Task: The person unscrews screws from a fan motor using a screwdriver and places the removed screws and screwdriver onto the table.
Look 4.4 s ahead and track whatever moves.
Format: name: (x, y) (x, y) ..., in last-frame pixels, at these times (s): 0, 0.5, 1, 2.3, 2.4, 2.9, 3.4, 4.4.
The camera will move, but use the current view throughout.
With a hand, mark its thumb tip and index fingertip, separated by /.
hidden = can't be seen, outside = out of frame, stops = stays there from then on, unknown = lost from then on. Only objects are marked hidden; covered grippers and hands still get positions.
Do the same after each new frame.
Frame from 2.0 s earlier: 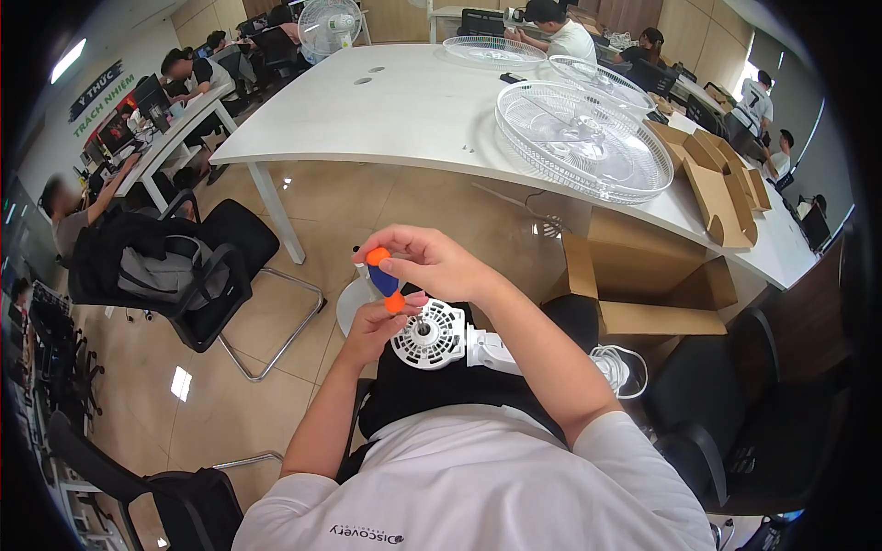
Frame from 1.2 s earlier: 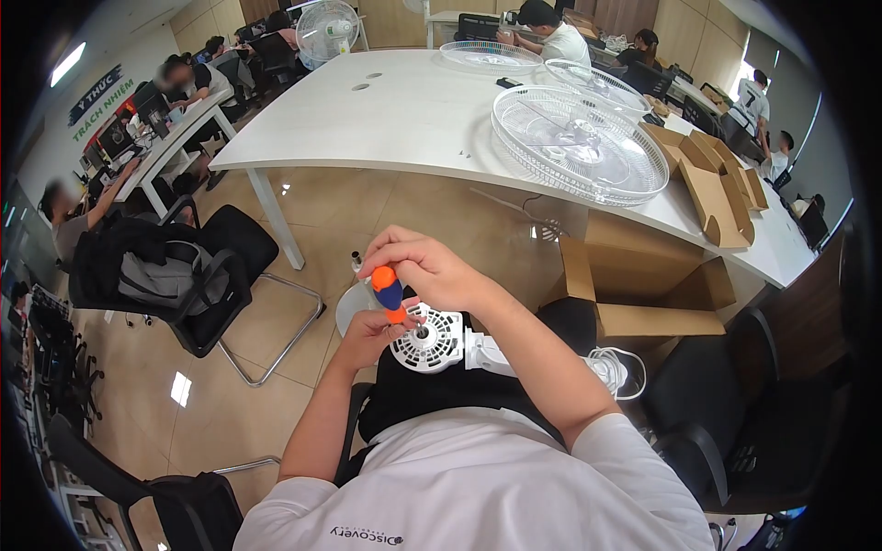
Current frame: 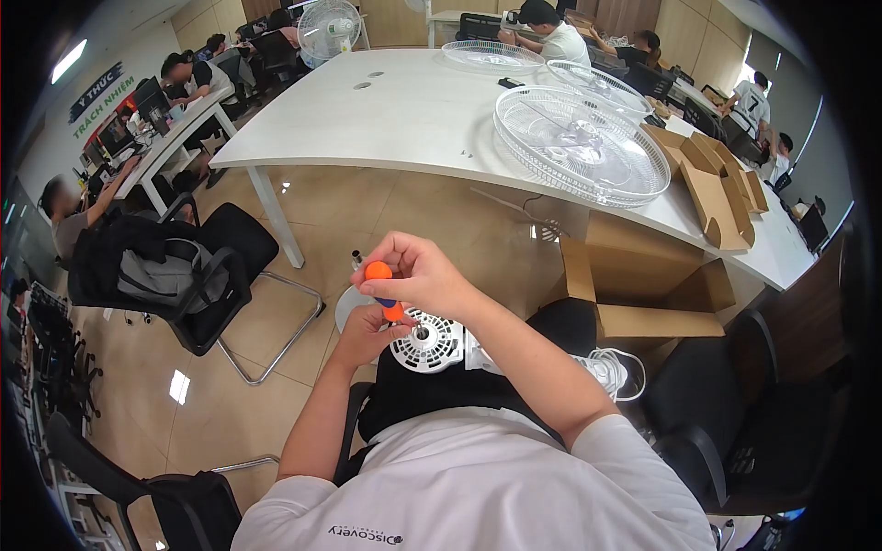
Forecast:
orange and blue screwdriver: (387, 296) (390, 295) (393, 288) (393, 295) (393, 295) (419, 259) (421, 298) hidden
small metal screw: hidden hidden hidden hidden hidden (413, 324) (404, 302) hidden
left hand: (408, 330)/(410, 320) (406, 328)/(414, 319) (406, 333)/(414, 318) (402, 341)/(401, 329) (403, 340)/(401, 329) (403, 329)/(401, 320) (397, 307)/(397, 304) (428, 375)/(419, 312)
right hand: (368, 285)/(370, 267) (374, 264)/(358, 261) (380, 245)/(362, 268) (370, 251)/(369, 270) (371, 250)/(369, 269) (402, 211)/(398, 229) (407, 315)/(406, 305) (473, 161)/(486, 158)

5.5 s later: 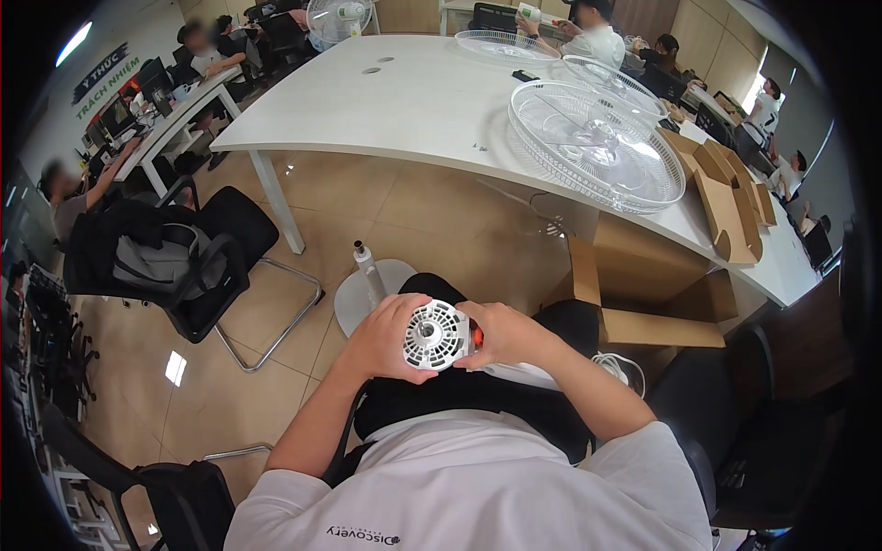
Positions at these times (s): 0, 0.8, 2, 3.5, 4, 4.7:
left hand: (428, 371)/(428, 301) (431, 380)/(413, 300) (420, 351)/(413, 347) (432, 358)/(419, 311) (428, 382)/(429, 311) (425, 375)/(416, 306)
right hand: (463, 367)/(458, 316) (463, 366)/(459, 313) (458, 355)/(462, 311) (432, 358)/(436, 348) (492, 170)/(499, 164) (493, 150)/(496, 148)

